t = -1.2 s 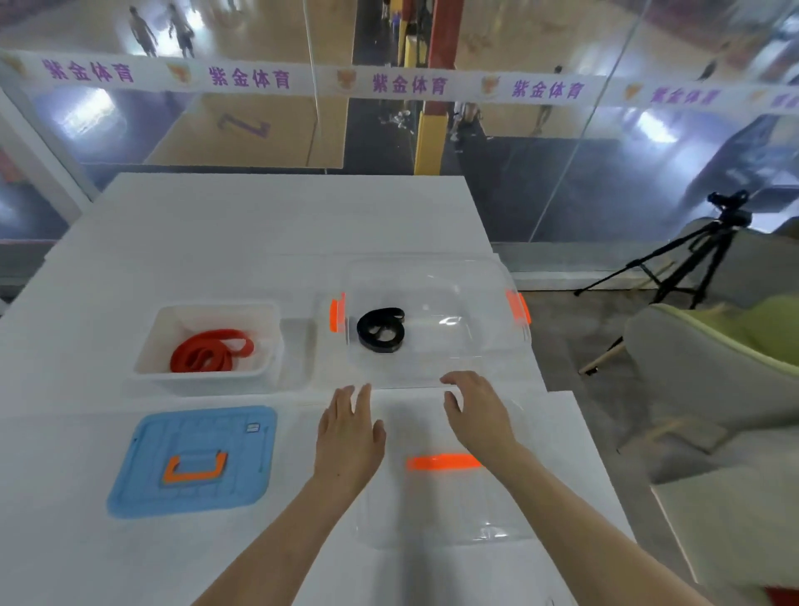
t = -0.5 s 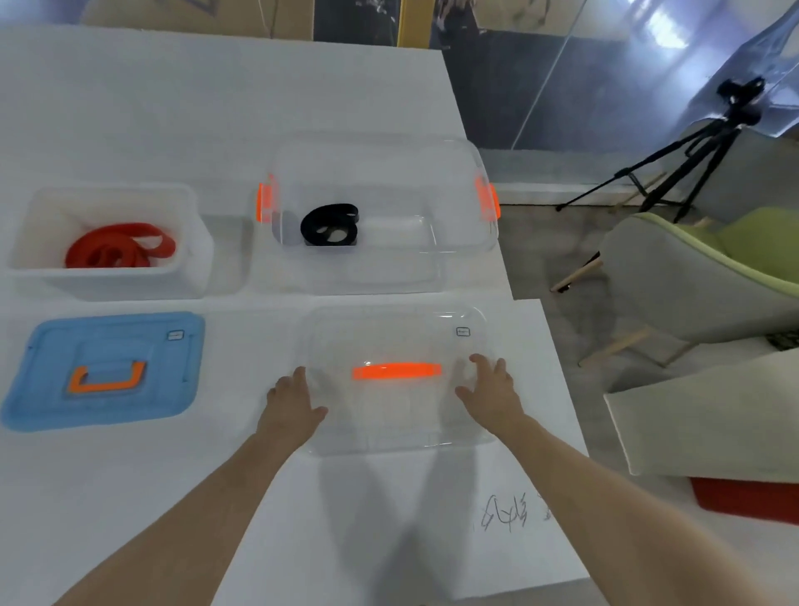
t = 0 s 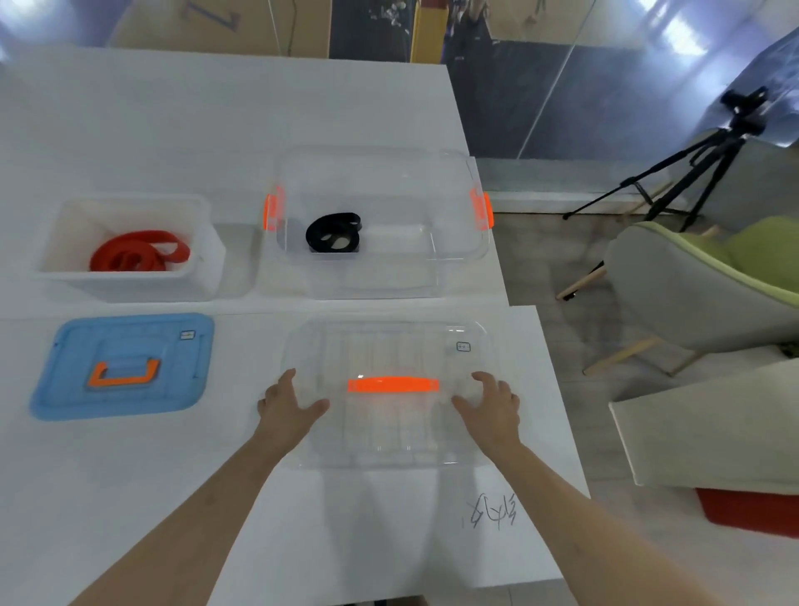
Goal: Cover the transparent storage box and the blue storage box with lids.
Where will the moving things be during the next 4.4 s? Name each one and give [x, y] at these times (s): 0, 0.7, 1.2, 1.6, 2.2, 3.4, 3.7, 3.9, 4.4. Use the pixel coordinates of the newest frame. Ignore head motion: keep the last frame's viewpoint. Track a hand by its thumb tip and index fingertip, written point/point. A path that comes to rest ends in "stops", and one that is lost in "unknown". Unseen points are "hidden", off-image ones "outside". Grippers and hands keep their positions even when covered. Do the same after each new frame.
transparent lid with orange handle: [392, 390] [366, 288] [377, 200] [380, 198] [379, 198] [371, 200] stops
blue lid with orange handle: [125, 365] [125, 365] [125, 365] [125, 365] [125, 365] [125, 365] [123, 366] [122, 368] [74, 320]
left hand: [327, 401]/[289, 372] [263, 308]/[231, 273] [301, 210]/[276, 199] [324, 226]/[276, 191] [323, 222]/[282, 189] [47, 375]/[45, 352] [64, 379]/[60, 357] [61, 373]/[55, 356] outside
right hand: [455, 398]/[474, 377] [455, 300]/[471, 285] [448, 200]/[463, 195] [439, 209]/[458, 191] [434, 213]/[453, 195] [146, 374]/[162, 351] [160, 376]/[184, 356] [156, 379]/[178, 360] [121, 352]/[139, 328]

